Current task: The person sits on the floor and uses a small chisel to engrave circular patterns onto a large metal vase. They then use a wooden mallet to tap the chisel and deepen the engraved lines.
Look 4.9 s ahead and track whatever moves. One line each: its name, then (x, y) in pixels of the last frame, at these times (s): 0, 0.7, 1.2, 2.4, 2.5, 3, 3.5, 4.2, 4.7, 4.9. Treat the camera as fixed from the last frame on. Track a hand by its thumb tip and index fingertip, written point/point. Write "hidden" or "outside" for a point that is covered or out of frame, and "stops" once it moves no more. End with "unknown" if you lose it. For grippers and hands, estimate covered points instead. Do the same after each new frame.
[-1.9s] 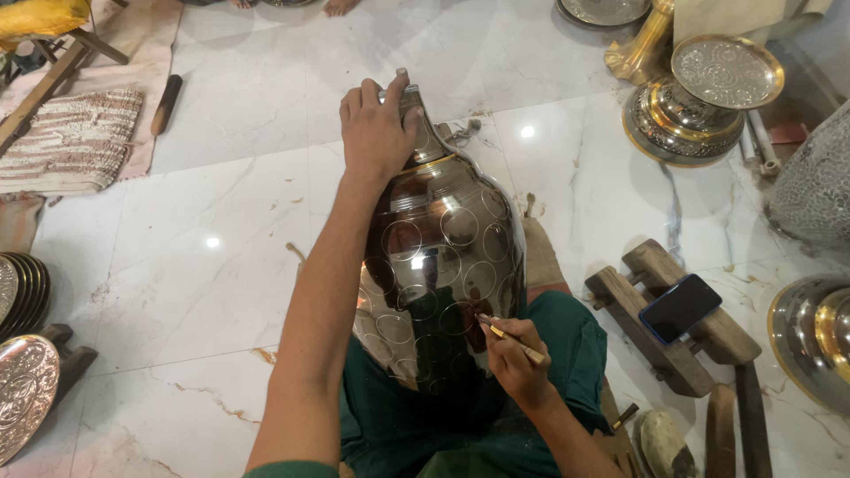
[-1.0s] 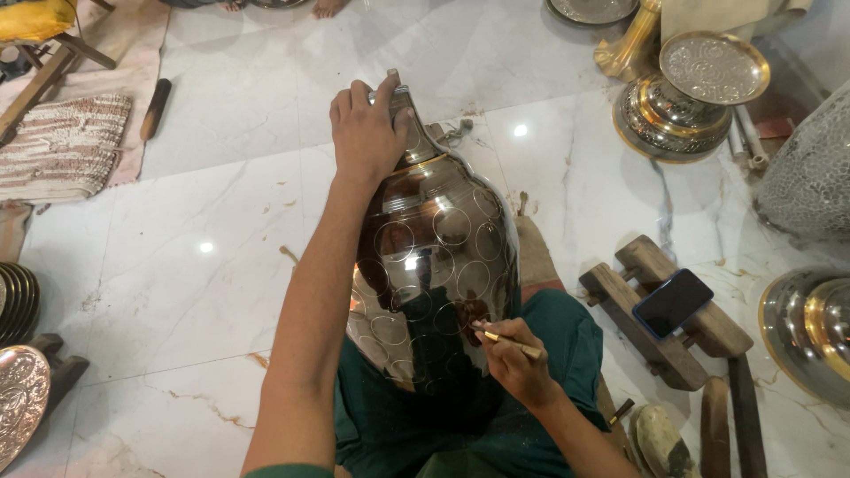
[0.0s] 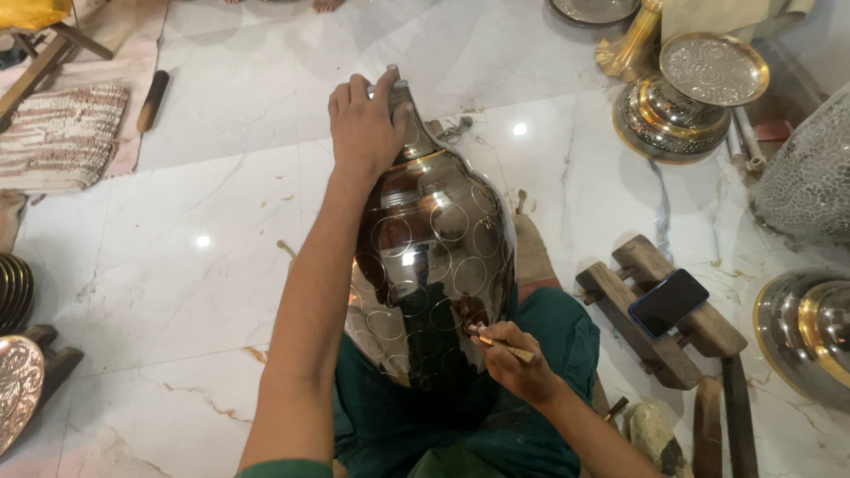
small engraving chisel: (502, 347) (505, 356) (505, 353) (583, 374) (569, 382) (516, 416) (539, 385) (559, 306) (543, 233) (545, 229)
left hand: (406, 107)/(393, 69) (408, 106)/(393, 69) (408, 106)/(393, 69) (408, 106)/(394, 70) (410, 104)/(393, 68) (390, 81)/(382, 92) (420, 78)/(405, 93) (406, 93)/(393, 79) (410, 96)/(389, 70) (411, 97)/(389, 71)
right hand: (476, 346)/(488, 344) (493, 355)/(486, 344) (487, 358)/(496, 358) (569, 367)/(577, 370) (560, 374)/(568, 376) (508, 414)/(515, 366) (531, 382)/(528, 351) (543, 313)/(543, 300) (513, 239)/(517, 236) (515, 237)/(521, 233)

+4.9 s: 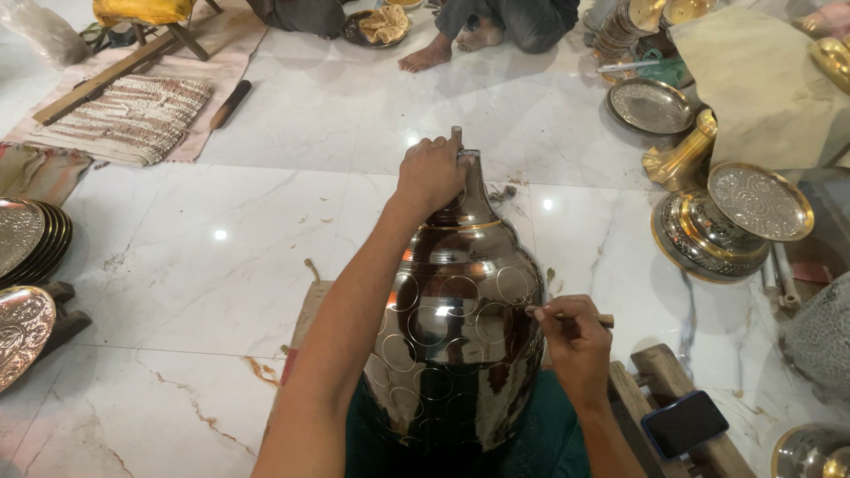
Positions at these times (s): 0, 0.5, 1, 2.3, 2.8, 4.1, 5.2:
small engraving chisel: (572, 315) (586, 343) (548, 305) (540, 314) (544, 319) (535, 354) (536, 382)
left hand: (469, 159)/(455, 131) (471, 159)/(454, 130) (468, 161)/(455, 130) (461, 166)/(447, 160) (458, 162)/(444, 156) (449, 158)/(437, 150) (449, 156)/(437, 150)
right hand: (540, 314)/(548, 313) (557, 335)/(561, 329) (516, 305)/(523, 304) (508, 318)/(541, 333) (512, 329)/(536, 344) (503, 345)/(520, 363) (499, 373)/(518, 387)

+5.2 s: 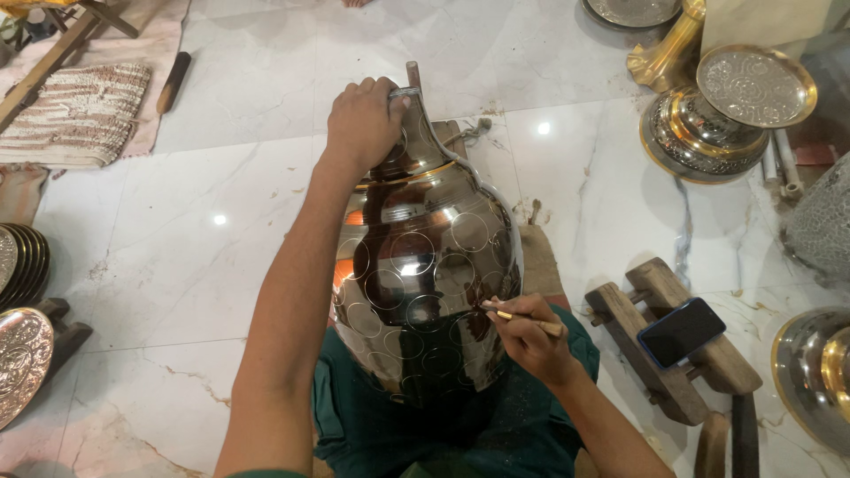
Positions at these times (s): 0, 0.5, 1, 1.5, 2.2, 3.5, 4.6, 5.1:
small engraving chisel: (525, 320) (527, 327) (532, 333) (527, 348) (519, 349) (527, 348) (524, 412) (532, 372)
left hand: (404, 100)/(391, 96) (403, 100)/(391, 93) (406, 101)/(392, 95) (399, 97)/(386, 90) (394, 95)/(383, 91) (394, 94)/(380, 90) (400, 80)/(386, 99) (439, 85)/(423, 99)
right hand: (489, 317)/(507, 327) (489, 319)/(507, 332) (497, 328)/(511, 341) (494, 338)/(510, 351) (486, 337)/(508, 359) (493, 347)/(511, 359) (516, 414)/(518, 374) (529, 371)/(520, 352)

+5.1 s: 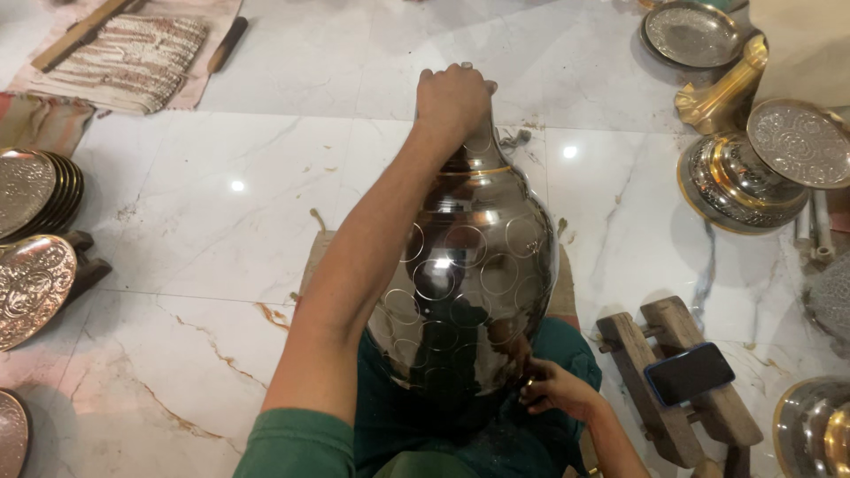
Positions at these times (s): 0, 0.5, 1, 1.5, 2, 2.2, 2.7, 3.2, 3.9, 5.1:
small engraving chisel: (527, 386) (602, 330) (549, 254) (544, 261) (543, 260) (541, 264) (543, 265) (560, 296) (548, 304) (541, 310)
left hand: (491, 87)/(472, 99) (487, 87)/(471, 96) (478, 93)/(462, 95) (471, 95)/(459, 100) (467, 96)/(453, 105) (466, 95)/(454, 104) (468, 94)/(454, 104) (466, 93)/(451, 103) (465, 91)/(447, 103) (460, 89)/(447, 100)
right hand: (525, 384)/(518, 365) (564, 326)/(573, 324) (516, 258)/(528, 258) (512, 264)/(539, 274) (512, 269)/(543, 276) (512, 272)/(539, 277) (515, 276)/(546, 280) (520, 291)/(537, 301) (513, 295)/(526, 309) (508, 305)/(526, 320)

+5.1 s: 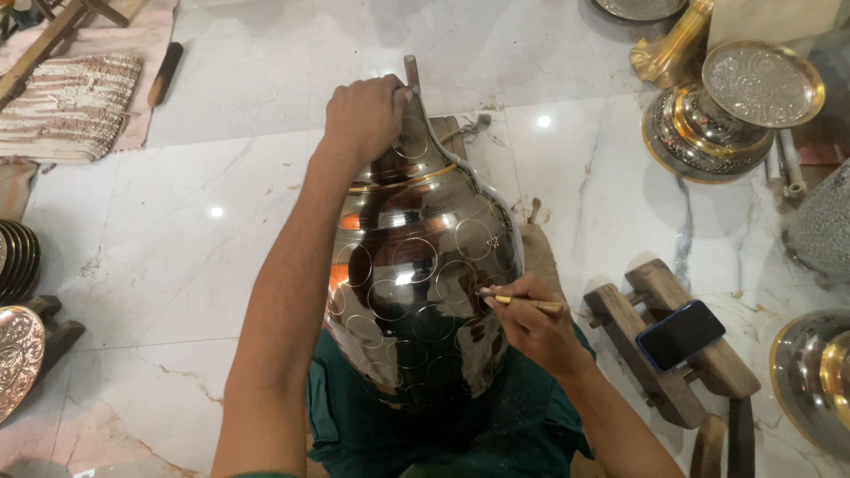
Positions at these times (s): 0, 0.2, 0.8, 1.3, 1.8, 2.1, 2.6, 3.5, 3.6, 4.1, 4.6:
large shiny metal vase: (418, 260) (418, 259) (419, 260) (419, 262) (419, 260) (418, 261) (417, 261) (451, 258) stops
small engraving chisel: (523, 301) (522, 298) (526, 321) (525, 326) (526, 326) (525, 329) (526, 330) (476, 272) (478, 266) (485, 265) (476, 263)
left hand: (405, 89)/(394, 101) (406, 89)/(395, 99) (401, 87)/(390, 101) (400, 87)/(386, 100) (400, 87)/(385, 101) (399, 87)/(385, 98) (398, 86)/(385, 98) (452, 82)/(438, 86) (457, 83)/(445, 87) stops
right hand: (490, 301)/(510, 314) (490, 305)/(506, 312) (493, 322)/(508, 324) (490, 325)/(500, 328) (491, 325)/(500, 329) (495, 332)/(501, 337) (497, 333)/(506, 335) (453, 280)/(459, 278) (456, 277)/(462, 275) (457, 278)/(477, 282) (454, 277)/(474, 276)

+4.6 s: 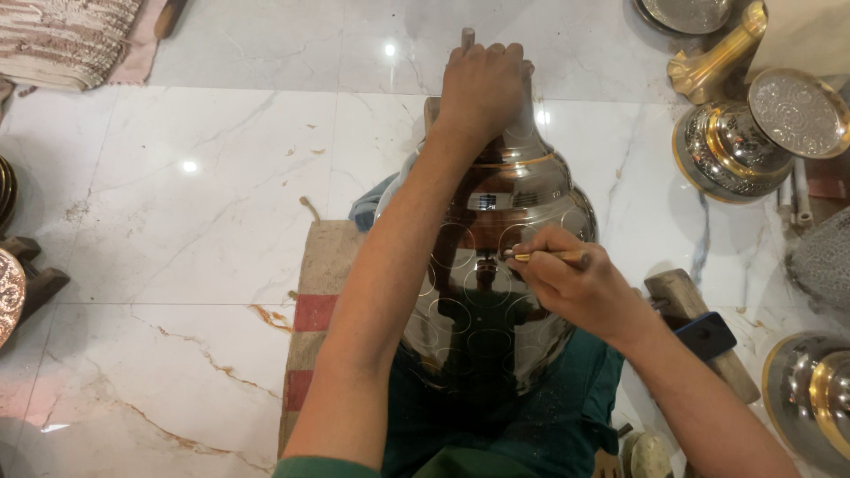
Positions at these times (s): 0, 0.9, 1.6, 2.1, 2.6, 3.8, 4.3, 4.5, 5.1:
small engraving chisel: (546, 256) (547, 272) (581, 351) (574, 346) (550, 314) (548, 316) (545, 316) (545, 323) (542, 328)
right hand: (517, 267)/(544, 269) (525, 283)/(534, 283) (548, 349)/(560, 352) (538, 336)/(544, 338) (514, 307)/(532, 316) (510, 306)/(539, 327) (509, 311)/(539, 332) (507, 319)/(531, 335) (509, 325)/(535, 340)

